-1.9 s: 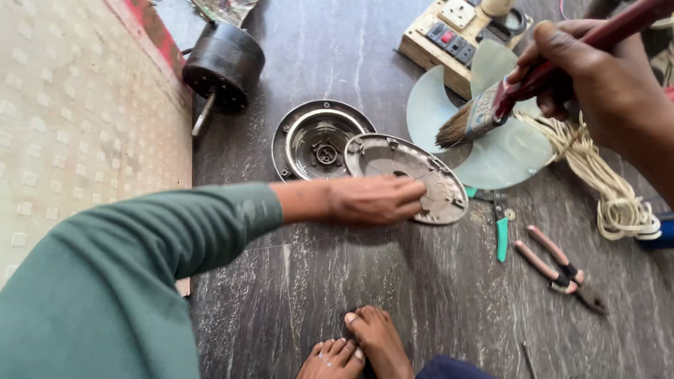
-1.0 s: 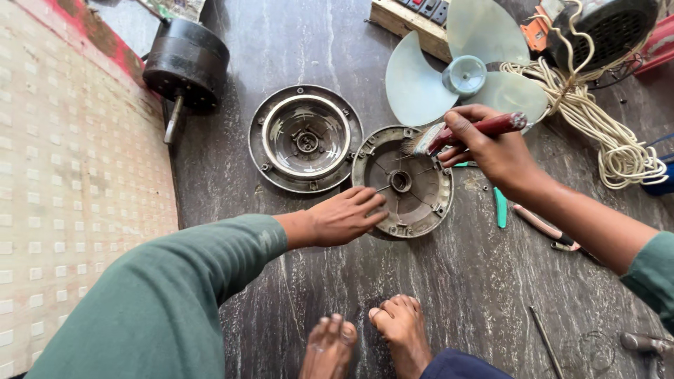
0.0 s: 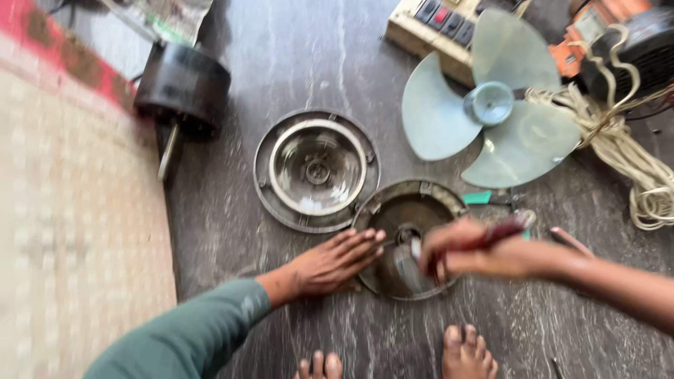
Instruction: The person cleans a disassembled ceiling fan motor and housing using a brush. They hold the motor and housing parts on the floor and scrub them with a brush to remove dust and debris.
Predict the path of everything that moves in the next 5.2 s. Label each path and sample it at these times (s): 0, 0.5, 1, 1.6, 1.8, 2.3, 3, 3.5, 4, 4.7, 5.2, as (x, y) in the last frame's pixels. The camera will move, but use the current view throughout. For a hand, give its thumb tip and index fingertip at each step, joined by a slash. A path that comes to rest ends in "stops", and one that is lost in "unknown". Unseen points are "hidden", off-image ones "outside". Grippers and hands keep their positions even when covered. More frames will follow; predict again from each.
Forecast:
round ribbed metal fan cover: (410, 238) (417, 199) (414, 192) (411, 192) (411, 194) (413, 195) (413, 193) (412, 198) (413, 198) (411, 200) (414, 190)
red-handled paintbrush: (455, 247) (466, 186) (478, 179) (454, 208) (467, 228) (450, 266) (461, 180) (471, 198) (463, 269) (444, 231) (432, 175)
left hand: (361, 291)/(381, 246) (384, 245)/(371, 188) (382, 239)/(365, 182) (374, 236)/(361, 181) (376, 238)/(364, 181) (379, 240)/(363, 181) (376, 238)/(366, 185) (349, 226)/(364, 188) (359, 224)/(365, 184) (355, 221)/(365, 184) (385, 239)/(372, 173)
right hand: (442, 263)/(427, 257) (442, 194)/(434, 182) (465, 189)/(449, 178) (436, 215)/(427, 210) (454, 245)/(448, 247) (419, 266)/(413, 259) (450, 182)/(445, 175) (452, 207)/(444, 195) (457, 284)/(446, 275) (422, 248)/(419, 237) (411, 194)/(418, 145)

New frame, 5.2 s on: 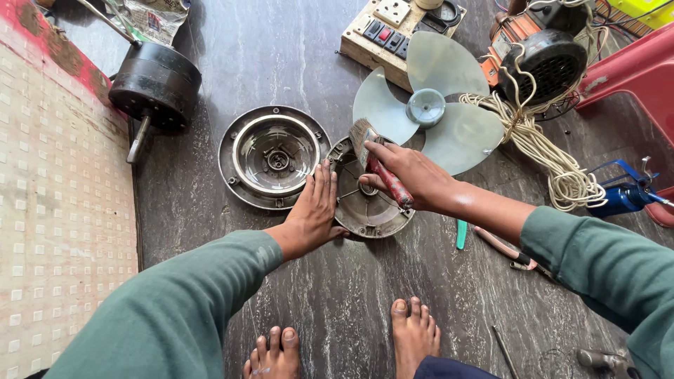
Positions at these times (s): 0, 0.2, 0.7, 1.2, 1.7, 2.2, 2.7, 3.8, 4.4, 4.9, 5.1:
round ribbed metal fan cover: (370, 186) (368, 183) (368, 178) (371, 172) (374, 170) (374, 182) (373, 182) (368, 187) stops
red-handled paintbrush: (380, 165) (381, 167) (392, 192) (391, 187) (387, 157) (391, 140) (411, 150) (415, 164) (411, 150) (412, 152) (417, 157)
left hand: (346, 232)/(332, 171) (344, 231)/(331, 170) (344, 225)/(332, 170) (346, 219)/(331, 159) (342, 212)/(331, 157) (335, 211)/(329, 163) (326, 198)/(329, 160) (315, 187)/(329, 154) (317, 185)/(331, 152) stops
right hand: (362, 182)/(367, 140) (365, 184)/(367, 143) (377, 202)/(368, 195) (382, 199)/(373, 200) (374, 162)/(369, 161) (381, 147)/(376, 145) (403, 155)/(391, 154) (409, 158)/(397, 165) (396, 153)/(389, 159) (400, 156)/(391, 160) (408, 166)/(399, 157)

